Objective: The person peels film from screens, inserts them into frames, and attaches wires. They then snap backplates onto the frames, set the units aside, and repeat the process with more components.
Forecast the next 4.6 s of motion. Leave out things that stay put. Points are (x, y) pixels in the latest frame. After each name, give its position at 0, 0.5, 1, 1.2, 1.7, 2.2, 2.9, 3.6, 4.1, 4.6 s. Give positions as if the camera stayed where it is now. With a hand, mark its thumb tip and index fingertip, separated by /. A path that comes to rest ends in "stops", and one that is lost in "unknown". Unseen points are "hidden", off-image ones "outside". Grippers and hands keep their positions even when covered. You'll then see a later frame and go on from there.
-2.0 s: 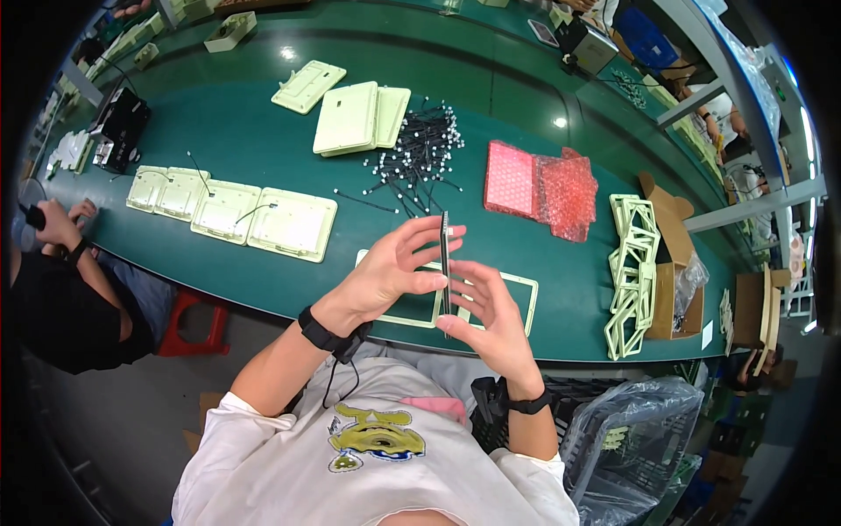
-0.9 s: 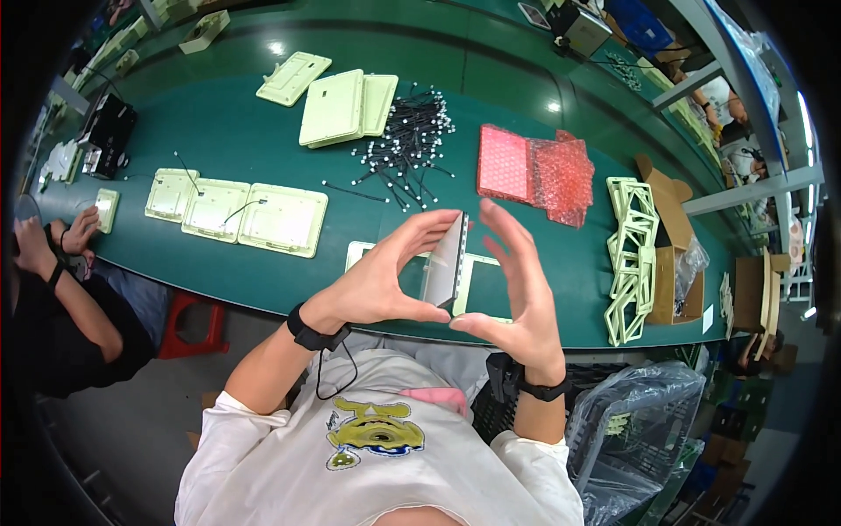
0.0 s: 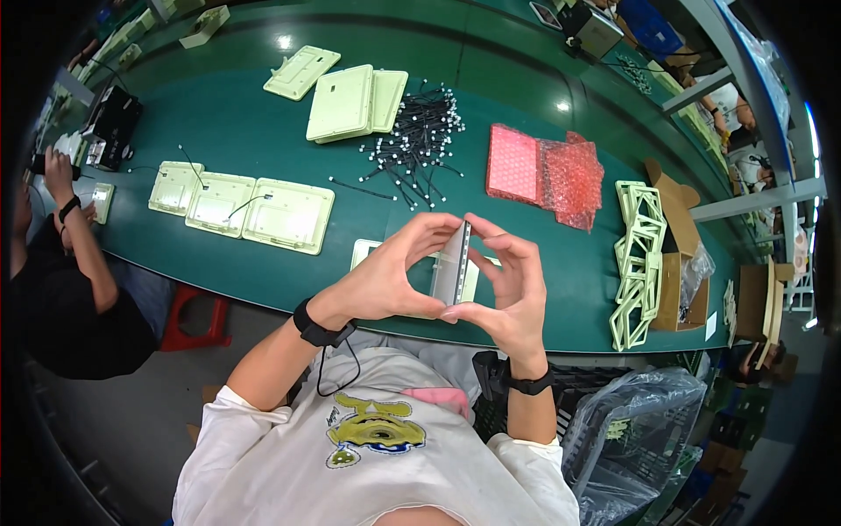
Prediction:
white-backed screen panel: (452, 264) (452, 260) (453, 270) (453, 268) (455, 267) (456, 267) (457, 259) (465, 244) (466, 245) (462, 226)
left hand: (446, 314)/(457, 220) (446, 308)/(456, 215) (442, 317)/(458, 224) (440, 315)/(456, 222) (441, 314)/(458, 222) (443, 314)/(459, 222) (452, 309)/(461, 213) (456, 293)/(449, 233) (457, 293)/(451, 234) (462, 281)/(442, 214)
right hand: (438, 316)/(487, 239) (439, 311)/(492, 237) (434, 320)/(487, 234) (436, 317)/(492, 234) (435, 313)/(492, 251) (437, 311)/(494, 259) (442, 304)/(501, 259) (482, 249)/(495, 205) (465, 261)/(481, 212) (472, 249)/(472, 217)

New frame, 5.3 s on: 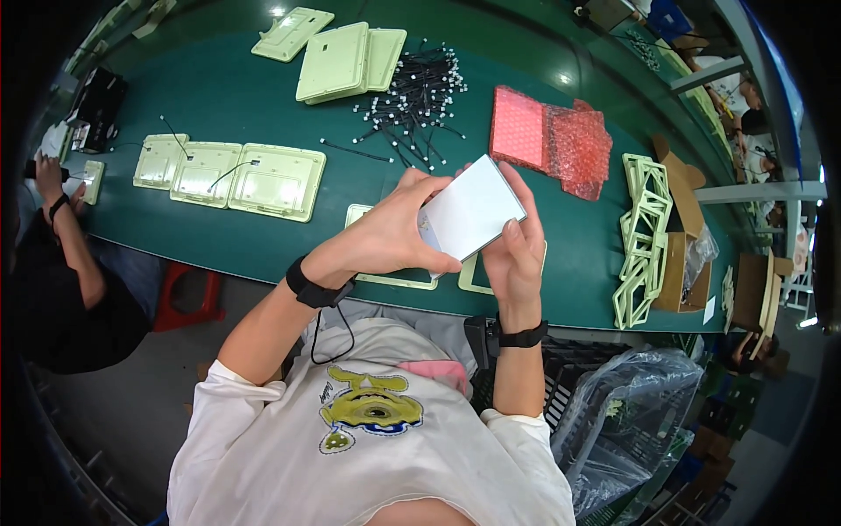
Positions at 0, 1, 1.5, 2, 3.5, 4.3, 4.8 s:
white-backed screen panel: (470, 212) (477, 205) (470, 195) (458, 204) (452, 218) (430, 216) (420, 206)
white-backed screen panel: hidden hidden hidden (472, 200) (461, 213) (450, 227) (464, 214)
left hand: (453, 271)/(453, 184) (489, 249)/(452, 157) (478, 241)/(455, 140) (457, 252)/(467, 144) (440, 255)/(463, 157) (411, 240)/(451, 152) (415, 149)/(445, 143)
right hand: (509, 217)/(496, 166) (530, 212)/(486, 166) (518, 208)/(491, 163) (483, 253)/(484, 204) (466, 258)/(475, 211) (435, 265)/(457, 178) (484, 195)/(459, 176)

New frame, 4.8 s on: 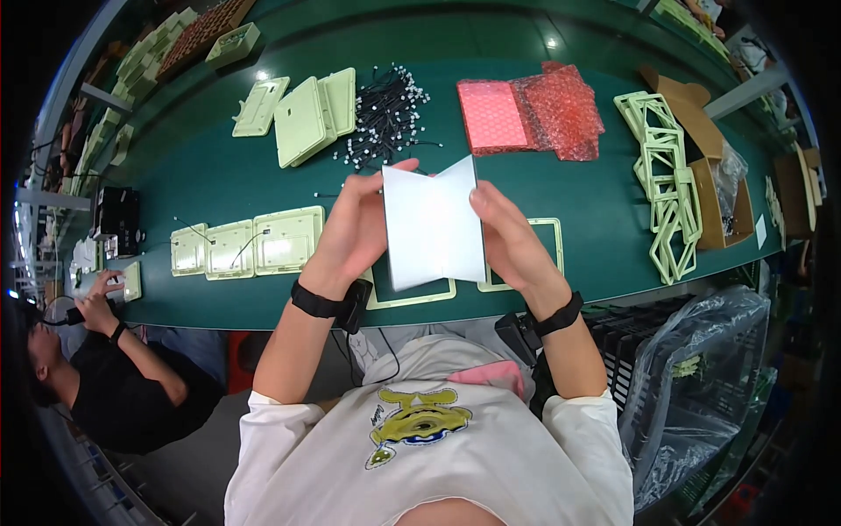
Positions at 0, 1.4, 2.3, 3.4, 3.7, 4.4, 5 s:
white-backed screen panel: (413, 227) (404, 224) (399, 223) (430, 272) (432, 273) (465, 275) (502, 300)
white-backed screen panel: (459, 221) (486, 220) (519, 215) (514, 251) (513, 251) (518, 249) (517, 244)
left hand: (383, 179)/(419, 160) (392, 206)/(422, 165) (388, 206)/(422, 152) (437, 254)/(464, 231) (440, 255)/(466, 232) (460, 288)/(484, 248) (487, 317)/(492, 264)
right hand: (467, 198)/(446, 185) (500, 223)/(485, 185) (543, 206)/(507, 171) (520, 290)/(500, 243) (519, 294)/(496, 248) (538, 273)/(551, 240) (534, 275)/(544, 241)

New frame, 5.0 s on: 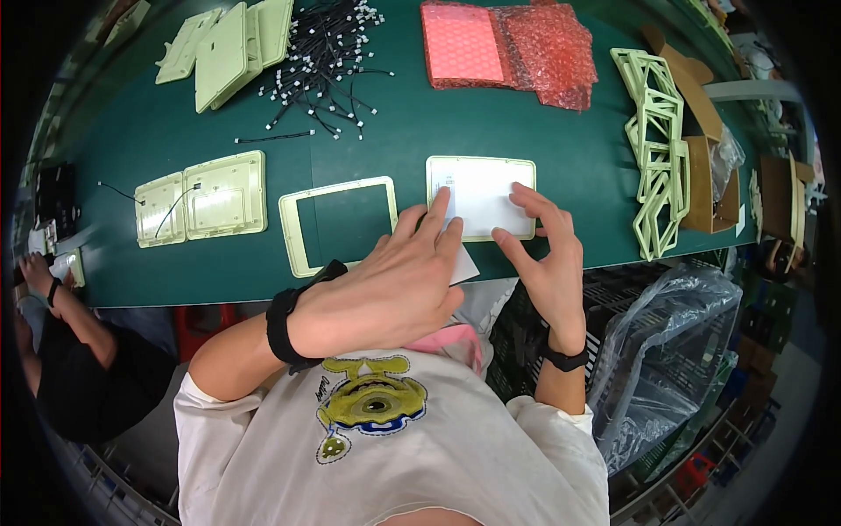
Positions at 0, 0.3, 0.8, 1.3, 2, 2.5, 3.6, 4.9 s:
white-backed screen panel: (460, 267) (459, 264) (366, 210) (326, 256) (344, 231) (345, 247) (355, 247) (333, 264)
left hand: (440, 288)/(449, 222) (436, 286)/(444, 224) (374, 243)/(376, 144) (370, 273)/(394, 198) (306, 253)/(287, 197) (318, 270)/(314, 204) (325, 298)/(319, 231) (337, 299)/(305, 217)
right hand: (500, 236)/(514, 197) (493, 248)/(500, 199) (413, 285)/(434, 169) (398, 299)/(357, 220) (405, 261)/(367, 220) (390, 286)/(352, 233) (390, 284)/(350, 240) (343, 241)/(327, 227)

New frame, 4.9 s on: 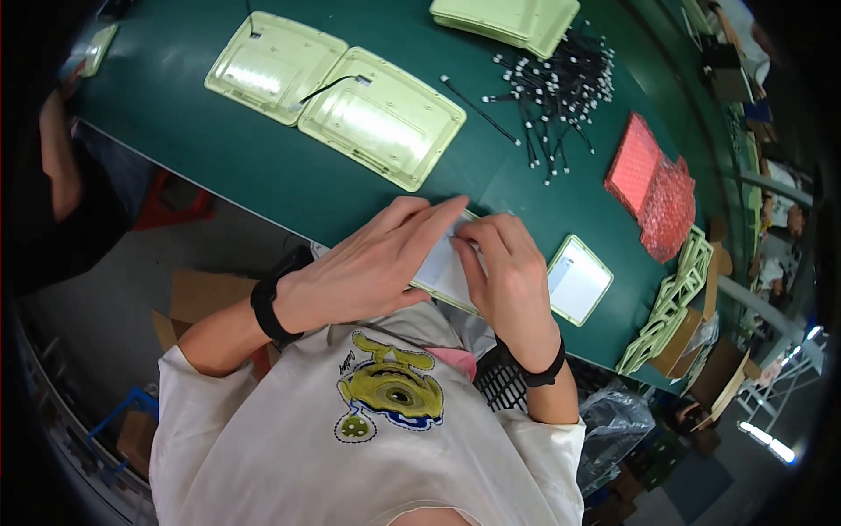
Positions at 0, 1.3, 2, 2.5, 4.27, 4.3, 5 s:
white-backed screen panel: (449, 267) (481, 268) stops
black wire with white connectors: (480, 110) (480, 110) (492, 122) (508, 124) (463, 203) (464, 204) (461, 197)
black wire with white connectors: hidden hidden (585, 174) (638, 269) (589, 259) stops
left hand: (418, 294)/(461, 211) (418, 285)/(458, 220) (479, 114)/(489, 103) (493, 123)/(490, 117) (457, 198)/(451, 188) (457, 198)/(452, 189) (441, 208)/(442, 200)
right hand: (464, 250)/(467, 231) (537, 228)/(537, 215) (573, 179)/(576, 182) (621, 265)/(616, 252) (577, 256)/(577, 251) stops

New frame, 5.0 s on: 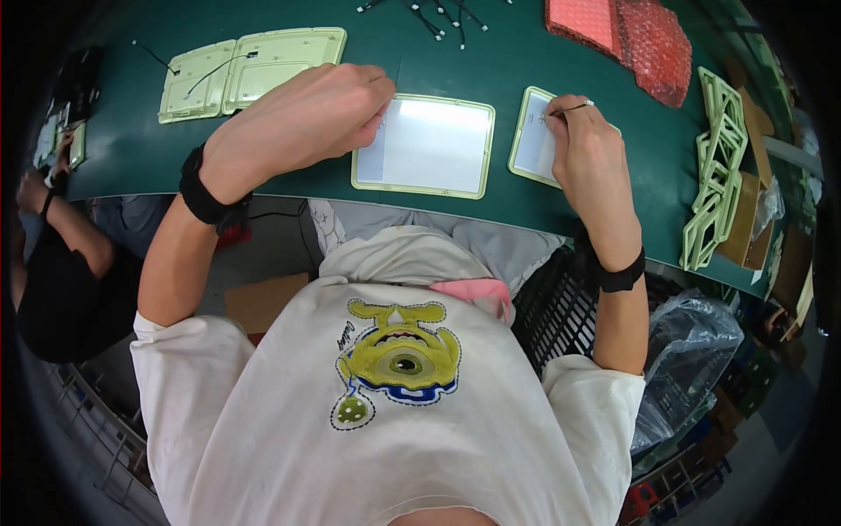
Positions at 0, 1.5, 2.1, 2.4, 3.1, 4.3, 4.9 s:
black wire with white connectors: (381, 99) (368, 125) hidden hidden (394, 81) (402, 109) (402, 109)
pale green plastic backplate: hidden outside (405, 103) (427, 107) (424, 115) (433, 139) (429, 139)
left hand: (363, 116)/(362, 109) (371, 137)/(384, 113) (391, 113)/(408, 106) (388, 109)/(403, 100) (373, 129)/(394, 95) (386, 183)/(409, 96) (382, 185)/(403, 79)
right hand: (557, 117)/(556, 113) outside (513, 158)/(521, 151) (514, 168)/(521, 165) (500, 173)/(508, 170) (476, 193)/(470, 126) (477, 201)/(470, 135)

